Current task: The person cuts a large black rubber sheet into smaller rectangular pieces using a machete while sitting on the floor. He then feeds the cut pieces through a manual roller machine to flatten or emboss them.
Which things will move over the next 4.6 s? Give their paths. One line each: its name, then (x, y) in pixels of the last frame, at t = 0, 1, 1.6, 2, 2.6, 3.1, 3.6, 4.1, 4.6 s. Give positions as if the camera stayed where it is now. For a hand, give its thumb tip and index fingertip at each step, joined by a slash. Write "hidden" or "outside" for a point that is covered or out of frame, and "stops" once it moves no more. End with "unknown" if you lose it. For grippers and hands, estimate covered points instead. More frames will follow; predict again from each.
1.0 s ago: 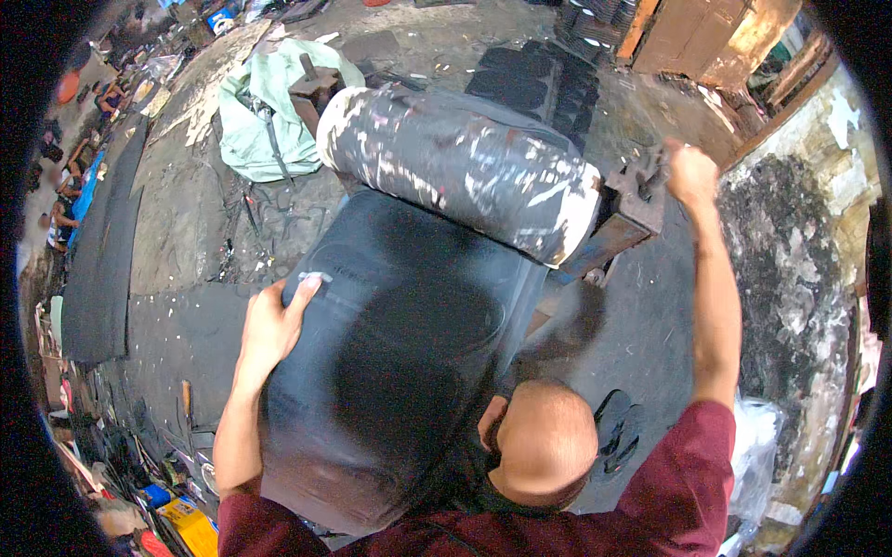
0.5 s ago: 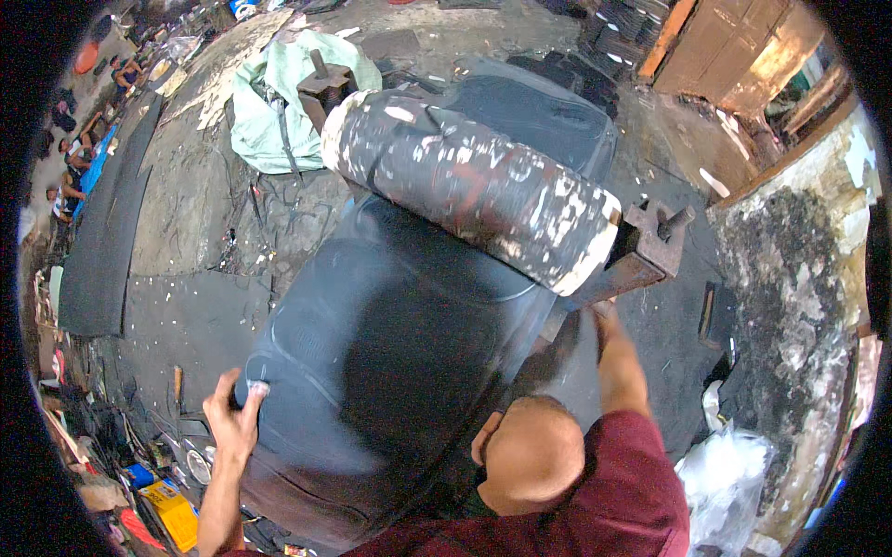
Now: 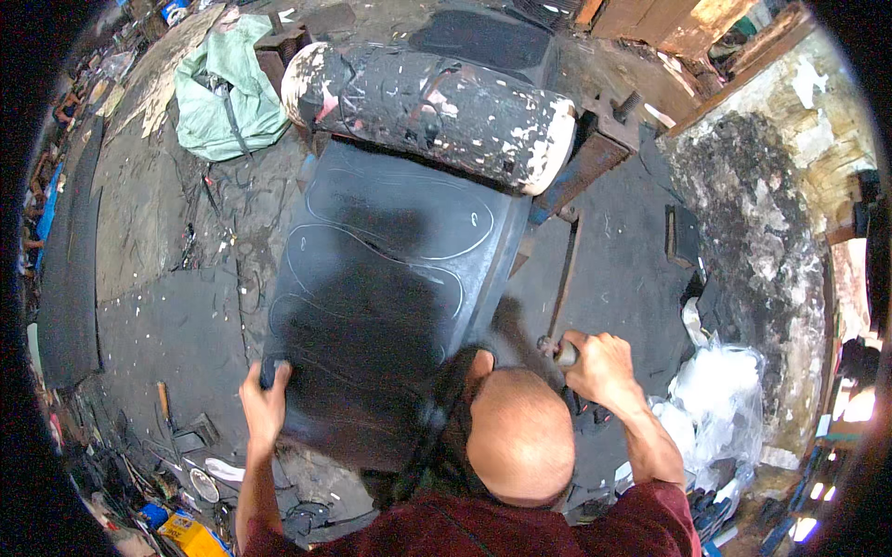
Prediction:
black rubber sheet: (390, 265) (389, 257) (402, 262) (446, 246) (472, 182) (463, 195) (473, 145) (482, 97) (491, 55)
metal crank handle: (564, 285) hidden hidden (558, 298) (644, 137) (629, 122) (601, 122) (578, 174) (546, 241)
paint-flecked machine roller: (429, 117) (425, 131) (427, 163) (446, 135) (426, 124) (430, 131) (420, 138) (427, 148) (424, 127)
left hand: (284, 367)/(271, 357) (273, 204)/(235, 194) (299, 185)/(284, 187) (520, 78)/(498, 74) (493, 106)/(484, 79) (507, 78)/(454, 91) (489, 83)/(469, 78) (460, 135)/(454, 106) (475, 72)/(439, 70)
right hand: (572, 365)/(569, 346) (584, 135)/(590, 134) (521, 297)/(530, 291) (560, 372)/(559, 356) (664, 144)/(668, 126) (651, 126)/(642, 102) (615, 121)/(607, 103) (561, 205)/(566, 203) (593, 253)/(604, 239)

